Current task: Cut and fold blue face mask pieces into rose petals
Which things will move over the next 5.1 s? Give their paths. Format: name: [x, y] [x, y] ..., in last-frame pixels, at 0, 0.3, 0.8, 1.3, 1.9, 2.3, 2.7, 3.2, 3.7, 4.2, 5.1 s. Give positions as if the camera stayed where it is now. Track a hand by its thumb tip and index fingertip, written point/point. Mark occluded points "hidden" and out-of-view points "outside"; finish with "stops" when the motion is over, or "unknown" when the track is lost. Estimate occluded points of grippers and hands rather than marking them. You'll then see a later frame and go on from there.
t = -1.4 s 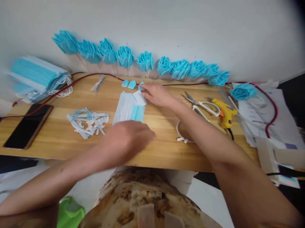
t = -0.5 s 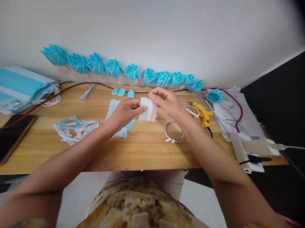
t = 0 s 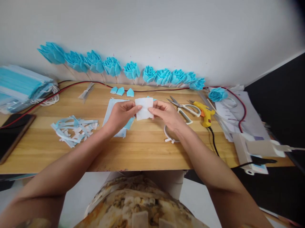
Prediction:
white and blue mask piece: [144, 108] [143, 106] [145, 106] [148, 106] [144, 112] [146, 113] [144, 113] [144, 112] [149, 105] [143, 107] [145, 134]
left hand: [143, 107]/[135, 116] [141, 106]/[137, 113] [137, 105]/[144, 104] [137, 105]/[141, 91] [142, 109]/[133, 84] [146, 115]/[146, 89] [146, 113]/[140, 84] [141, 110]/[134, 81] [148, 112]/[147, 103] [142, 108]/[140, 102] [132, 101]/[133, 89]
right hand: [147, 109]/[149, 111] [147, 107]/[150, 109] [156, 97]/[149, 96] [151, 105]/[151, 92] [147, 109]/[146, 94] [144, 113]/[146, 92] [145, 110]/[144, 93] [148, 110]/[147, 93] [150, 107]/[151, 87] [156, 101]/[156, 88] [146, 127]/[148, 131]

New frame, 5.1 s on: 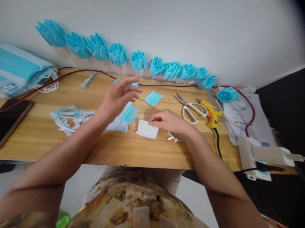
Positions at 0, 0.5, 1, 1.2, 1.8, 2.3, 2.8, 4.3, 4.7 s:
white and blue mask piece: [147, 130] [154, 128] [149, 127] stops
white and blue mask piece: [129, 113] [129, 113] [129, 113] [129, 115] [147, 102] [149, 101] [147, 97] [151, 107] [150, 104]
left hand: [137, 94]/[139, 81] [150, 127]/[155, 131] [134, 93]/[140, 92] [135, 93]/[140, 91] [148, 105]/[144, 105] [146, 97]/[140, 105] [142, 95]/[138, 100] [150, 104]/[146, 86] [143, 101]/[142, 86]
right hand: [150, 123]/[151, 128] [165, 102]/[161, 102] [137, 108]/[142, 110] [137, 111]/[136, 112] [151, 101]/[149, 89] [150, 101]/[150, 102] [154, 98]/[155, 100] [152, 101]/[153, 104] [153, 100]/[156, 104]

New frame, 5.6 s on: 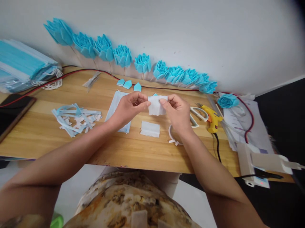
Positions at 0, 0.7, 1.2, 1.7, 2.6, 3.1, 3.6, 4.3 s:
white and blue mask piece: [157, 105] [155, 107] [155, 106] [152, 106] [153, 109] [153, 109] [150, 106] [158, 106]
left hand: [151, 104]/[147, 102] [145, 92]/[148, 92] [152, 103]/[146, 107] [153, 105]/[148, 110] [151, 105]/[151, 111] [152, 101]/[150, 110] [147, 103]/[142, 99] [153, 106]/[149, 104]
right hand: [160, 100]/[162, 104] [159, 101]/[162, 105] [162, 100]/[161, 98] [154, 106]/[152, 107] [156, 104]/[152, 108] [157, 104]/[152, 107] [156, 105]/[149, 104] [159, 100]/[158, 101]

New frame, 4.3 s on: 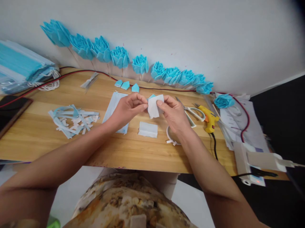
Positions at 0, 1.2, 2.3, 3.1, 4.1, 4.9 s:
white and blue mask piece: [155, 106] [155, 107] [151, 111] [154, 109] [165, 96] [147, 129]
left hand: [150, 106]/[146, 104] [150, 106]/[149, 106] [151, 108]/[148, 108] [150, 104]/[147, 104] [152, 108]/[150, 102] [139, 150]/[140, 148]
right hand: [156, 101]/[155, 101] [155, 102]/[154, 103] [151, 106]/[149, 107] [156, 102]/[154, 106] [171, 89]/[170, 94] [149, 125]/[149, 122]

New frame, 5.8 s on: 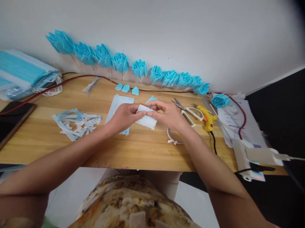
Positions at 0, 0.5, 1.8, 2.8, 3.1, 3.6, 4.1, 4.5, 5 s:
white and blue mask piece: [147, 117] [145, 117] [152, 126] [147, 127] stops
blue pleated mask piece: [152, 99] [152, 99] [152, 99] [152, 99] [152, 103] [154, 102] [147, 113] [147, 116] [142, 110]
left hand: [147, 112]/[145, 117] [147, 118]/[144, 121] [147, 124]/[149, 127] [148, 139]/[151, 137] [150, 137]/[158, 132] [141, 105]/[140, 106] [143, 114]/[144, 104] [149, 114]/[145, 114] [143, 107]/[140, 115]
right hand: [146, 113]/[144, 107] [145, 115]/[146, 116] [144, 121]/[145, 125] [158, 105]/[155, 105] [156, 110]/[154, 106] [160, 102]/[161, 103] [160, 106]/[150, 111] [150, 112]/[152, 114] [176, 96]/[174, 99]

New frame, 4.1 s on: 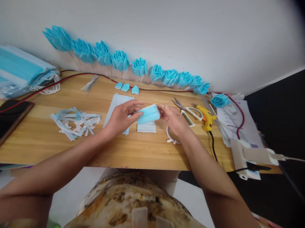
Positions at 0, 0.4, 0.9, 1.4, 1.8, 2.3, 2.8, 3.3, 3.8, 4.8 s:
blue pleated mask piece: [148, 114] [147, 116] [142, 110] [145, 111] [148, 114] [148, 111] [149, 121] [147, 126] stops
white mask layer: hidden hidden [167, 99] [150, 118] [148, 116] [155, 115] [159, 122] [149, 124] stops
left hand: [144, 114]/[145, 104] [149, 114]/[146, 114] [144, 107]/[140, 115] [144, 108]/[143, 123] [145, 115]/[143, 121] [149, 122]/[143, 130] [146, 135]/[136, 135] [67, 66]/[77, 67] [72, 61]/[81, 66] [118, 67]/[121, 70]
right hand: [160, 106]/[151, 111] [150, 112]/[152, 114] [177, 96]/[174, 99] [155, 110]/[152, 112] [150, 117]/[149, 106] [161, 108]/[160, 111] [157, 112]/[157, 117] [172, 133]/[167, 121] [183, 137]/[180, 132] [194, 133]/[186, 129]

